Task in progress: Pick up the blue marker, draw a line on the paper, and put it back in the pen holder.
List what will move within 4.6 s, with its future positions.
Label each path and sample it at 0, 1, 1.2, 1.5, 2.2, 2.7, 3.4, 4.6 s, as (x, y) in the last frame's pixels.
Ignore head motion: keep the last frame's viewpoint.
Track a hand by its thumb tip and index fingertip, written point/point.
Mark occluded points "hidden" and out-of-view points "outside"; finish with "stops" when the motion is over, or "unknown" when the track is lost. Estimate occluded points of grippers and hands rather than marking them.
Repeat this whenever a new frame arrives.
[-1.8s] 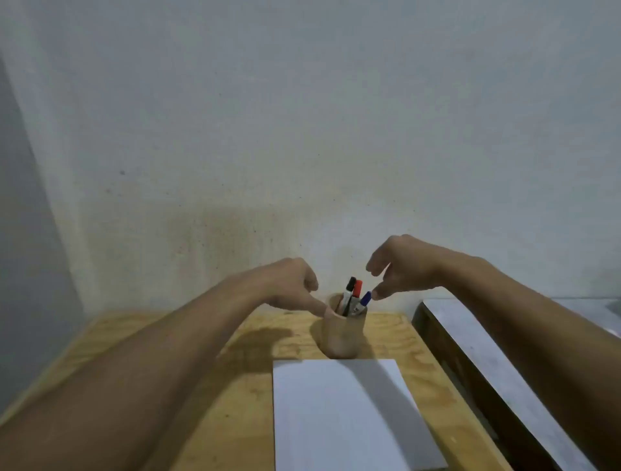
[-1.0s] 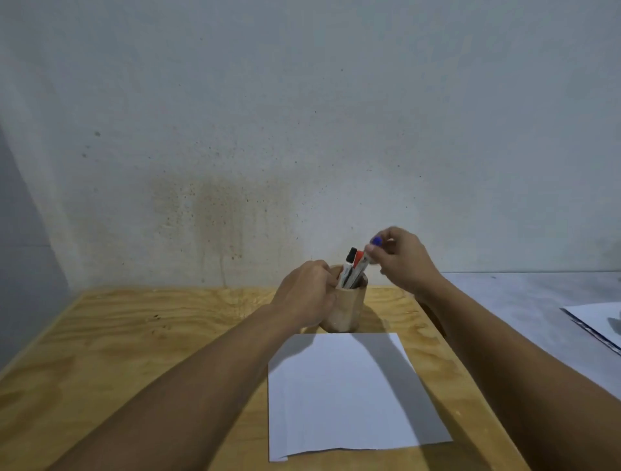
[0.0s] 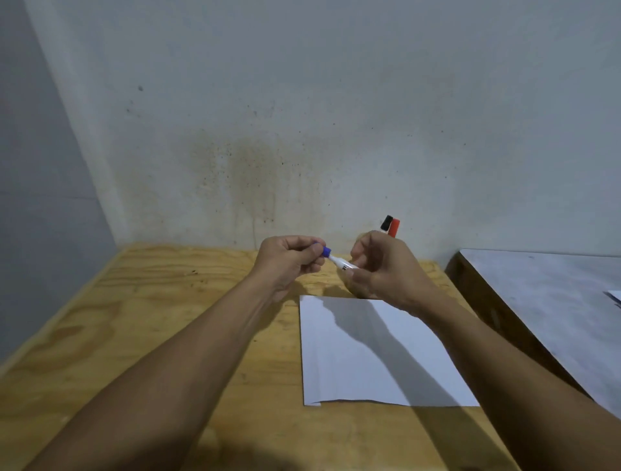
blue marker: (350, 268) (359, 261) (347, 270) (344, 280) (342, 282) (341, 283) (340, 285) (350, 282)
blue marker cap: (325, 253) (302, 283) stops
left hand: (320, 252)/(323, 250) (294, 285)/(292, 273) (309, 319)/(304, 300) (311, 323)/(304, 300) (311, 323)/(304, 304) stops
right hand: (347, 271)/(355, 260) (333, 270)/(331, 277) (319, 287)/(325, 283) (318, 295)/(321, 292) (315, 296)/(319, 293) (313, 296)/(317, 293) (313, 297)/(317, 294) (320, 289)/(324, 289)

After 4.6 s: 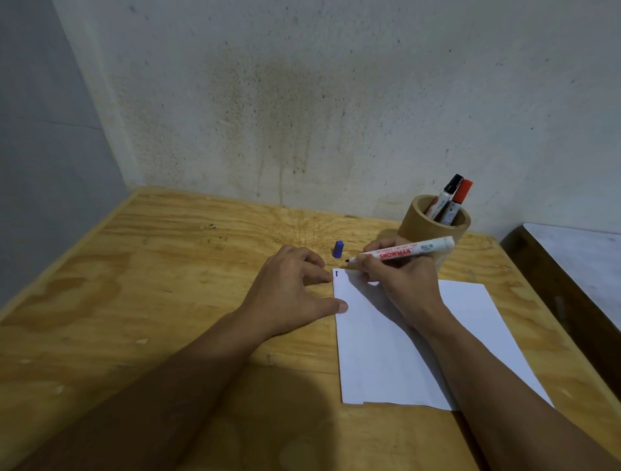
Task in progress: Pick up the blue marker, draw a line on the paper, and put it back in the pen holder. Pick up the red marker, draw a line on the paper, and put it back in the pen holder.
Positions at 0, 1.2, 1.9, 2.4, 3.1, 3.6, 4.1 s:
blue marker: (402, 252) (469, 221) (472, 206) (454, 214) stops
blue marker cap: (338, 250) (405, 216) (522, 176) (478, 200) stops
red marker: (451, 213) (451, 213) (451, 213) (456, 198) (449, 229) (427, 260) (405, 218)
red marker cap: (462, 191) (462, 191) (462, 191) (475, 168) (402, 188) (329, 229) (330, 244)
left hand: (348, 302)/(337, 276) (398, 215)/(404, 219) (431, 232)/(434, 206) (420, 241)/(430, 203) (395, 190)/(404, 178) (334, 233)/(334, 227) (338, 251)/(330, 239)
right hand: (360, 257)/(364, 257) (442, 214)/(439, 215) (480, 192)/(493, 177) (458, 182)/(461, 186) (423, 200)/(413, 213) (421, 225)/(400, 221) (372, 233)/(367, 239)

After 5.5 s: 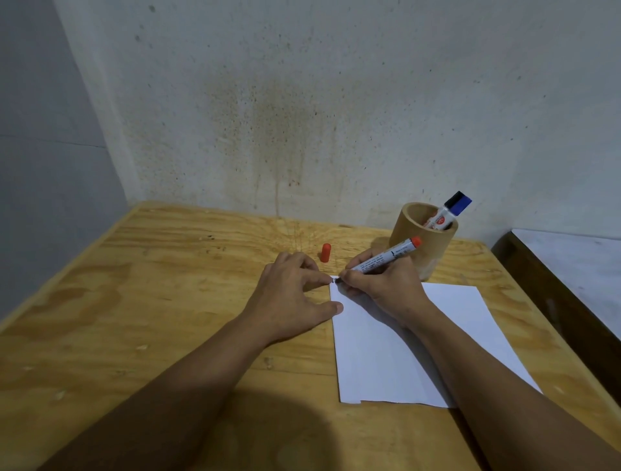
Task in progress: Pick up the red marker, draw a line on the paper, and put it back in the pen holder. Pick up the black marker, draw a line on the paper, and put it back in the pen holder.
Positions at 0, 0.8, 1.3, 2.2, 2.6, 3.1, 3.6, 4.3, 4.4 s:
red marker: (381, 258) (400, 260) (397, 251) (392, 250) (419, 226) (472, 152) (427, 206) (433, 215) (433, 215)
red marker cap: (325, 253) (327, 249) (332, 246) (338, 251) (366, 241) (406, 209) (441, 182) (446, 199) (446, 199)
black marker: (435, 218) (435, 218) (435, 218) (435, 218) (435, 218) (435, 218) (472, 188) (562, 113) (545, 151)
black marker cap: (454, 199) (454, 199) (454, 199) (454, 199) (454, 199) (454, 199) (492, 147) (583, 20) (507, 89)
left hand: (344, 302)/(335, 274) (329, 255)/(332, 237) (327, 254)/(329, 245) (334, 258)/(340, 250) (363, 246)/(362, 239) (406, 242)/(414, 209) (385, 241)/(411, 209) (400, 241)/(416, 201) (404, 214)/(411, 178)
right hand: (346, 275)/(351, 274) (362, 259)/(367, 257) (374, 245)/(371, 250) (368, 245)/(368, 249) (387, 227)/(380, 243) (488, 156)/(488, 164) (422, 197)/(453, 183) (552, 48)/(520, 68) (498, 108)/(473, 131)

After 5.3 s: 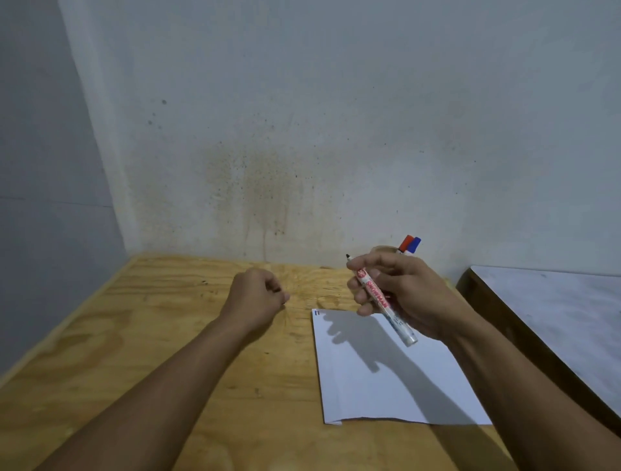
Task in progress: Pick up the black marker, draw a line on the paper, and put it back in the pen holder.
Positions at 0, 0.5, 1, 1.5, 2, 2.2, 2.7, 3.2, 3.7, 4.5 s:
black marker: (382, 302) (361, 279) (361, 290) (359, 293) (360, 293) (369, 292) (379, 267) (403, 268) (451, 223) hidden
black marker cap: hidden hidden hidden hidden hidden hidden (311, 282) (350, 281) (415, 258) hidden
left hand: (289, 294)/(283, 297) (302, 309)/(292, 292) (332, 336)/(320, 315) (333, 336)/(321, 316) (332, 338)/(320, 319) (302, 308)/(297, 287) (306, 288)/(310, 279) (344, 285)/(340, 275) (386, 278)/(380, 264) (370, 283)/(380, 256)
right hand: (371, 275)/(350, 271) (333, 290)/(330, 301) (330, 307)/(337, 305) (329, 306)/(335, 306) (331, 309)/(336, 308) (334, 303)/(341, 301) (354, 265)/(361, 266) (376, 273)/(376, 272) (428, 225)/(419, 242) (407, 245)/(415, 241)

